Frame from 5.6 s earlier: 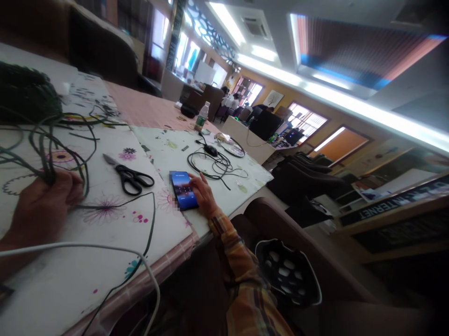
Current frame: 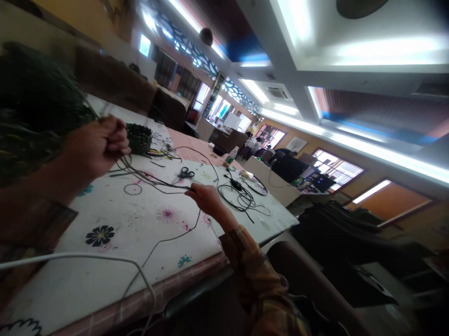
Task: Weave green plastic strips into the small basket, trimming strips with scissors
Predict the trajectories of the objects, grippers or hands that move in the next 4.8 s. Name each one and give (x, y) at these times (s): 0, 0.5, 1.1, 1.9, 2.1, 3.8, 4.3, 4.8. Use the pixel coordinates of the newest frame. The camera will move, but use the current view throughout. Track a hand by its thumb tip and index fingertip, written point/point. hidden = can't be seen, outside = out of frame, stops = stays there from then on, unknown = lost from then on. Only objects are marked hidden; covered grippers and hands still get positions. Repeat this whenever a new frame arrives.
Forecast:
bundle of green plastic strips: (151, 177) (177, 157) (178, 171) stops
single long green plastic strip: hidden hidden (152, 185) (182, 160) (182, 153) (107, 299) (111, 312) (115, 280)
left hand: (117, 115)/(120, 127) (134, 167)/(137, 172) (140, 175)/(141, 180) (152, 187)/(146, 190) (153, 188)/(147, 190) outside outside unknown
right hand: (184, 191)/(191, 195) (185, 153)/(188, 155) (164, 188)/(165, 186) (216, 102)/(216, 114) (223, 86)/(222, 100) unknown

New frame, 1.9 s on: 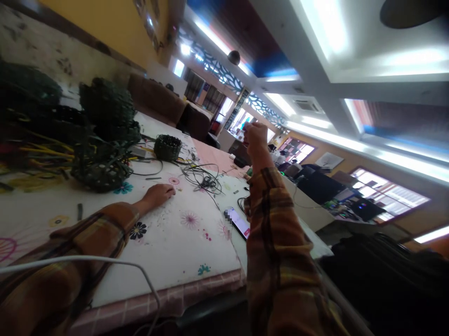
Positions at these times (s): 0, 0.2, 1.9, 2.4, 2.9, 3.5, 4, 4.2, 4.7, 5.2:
single long green plastic strip: (207, 170) (208, 163) (139, 290) (144, 301) (149, 273) (146, 248) (150, 245) (148, 248) stops
unfinished green woven basket: (100, 169) (100, 169) (100, 169) (100, 169) (100, 169) (106, 167) (139, 181) (133, 184) stops
left hand: (178, 192)/(172, 194) (178, 193)/(172, 194) outside/(25, 254) (30, 244)/(59, 248) unknown
right hand: (245, 119)/(244, 129) (254, 105)/(251, 117) unknown

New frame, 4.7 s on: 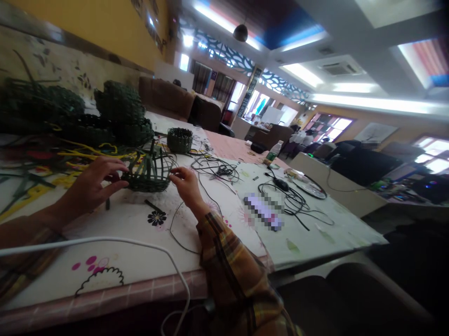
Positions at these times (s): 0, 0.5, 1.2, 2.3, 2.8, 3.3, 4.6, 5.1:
unfinished green woven basket: (148, 175) (149, 175) (142, 175) (146, 172) (151, 174) (141, 168) (151, 182) (138, 184)
right hand: (169, 175)/(169, 173) (169, 176)/(174, 175) (163, 177)/(169, 177) (165, 169)/(169, 172) (166, 170)/(168, 168) (164, 175)/(162, 167) (171, 168)/(172, 173) (161, 178)/(164, 181)

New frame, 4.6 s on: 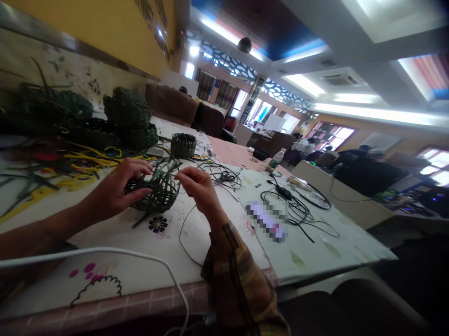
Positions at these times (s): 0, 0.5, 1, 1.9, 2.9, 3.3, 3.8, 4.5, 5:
single long green plastic strip: (180, 239) (178, 241) (179, 239) (189, 236) (228, 216) (227, 217) (232, 211) (233, 213) (211, 208)
unfinished green woven basket: (156, 189) (145, 191) (146, 194) (144, 195) stops
left hand: (149, 186)/(148, 173) (143, 194)/(140, 175) (137, 194)/(141, 182) (134, 191)/(142, 182) (136, 191)/(144, 185) (136, 192)/(144, 185) (138, 193)/(145, 187) (139, 195)/(148, 191) (141, 195)/(150, 192)
right hand: (176, 174)/(176, 179) (165, 184)/(168, 187) (165, 187)/(168, 193) (160, 190)/(160, 199) (157, 195)/(160, 200) (156, 195)/(160, 200) (155, 195)/(159, 201) (153, 200)/(158, 207) (150, 201)/(155, 210)

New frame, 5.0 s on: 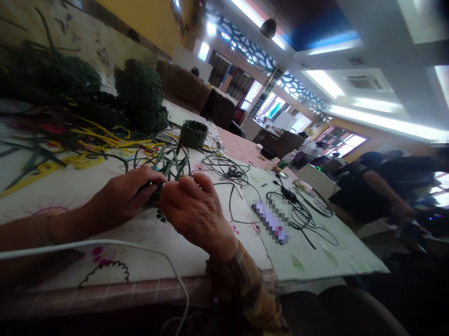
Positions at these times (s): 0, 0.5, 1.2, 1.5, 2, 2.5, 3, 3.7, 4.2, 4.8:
single long green plastic strip: (231, 207) (229, 205) (247, 226) (225, 209) (228, 209) (247, 214) (247, 213) (246, 217) stops
left hand: (154, 184)/(163, 182) (154, 183)/(162, 182) (154, 188)/(161, 176) (155, 189)/(162, 174) (156, 195)/(165, 178) (157, 190)/(159, 176) (157, 188)/(160, 175) (150, 184)/(157, 174) (143, 183)/(155, 184) (148, 181)/(156, 187)
right hand: (166, 193)/(169, 202) (162, 193)/(165, 200) (172, 183)/(172, 191) (168, 188)/(170, 192) (168, 189)/(173, 198) (184, 181)/(184, 194) (179, 183)/(176, 192) (171, 187)/(159, 184) stops

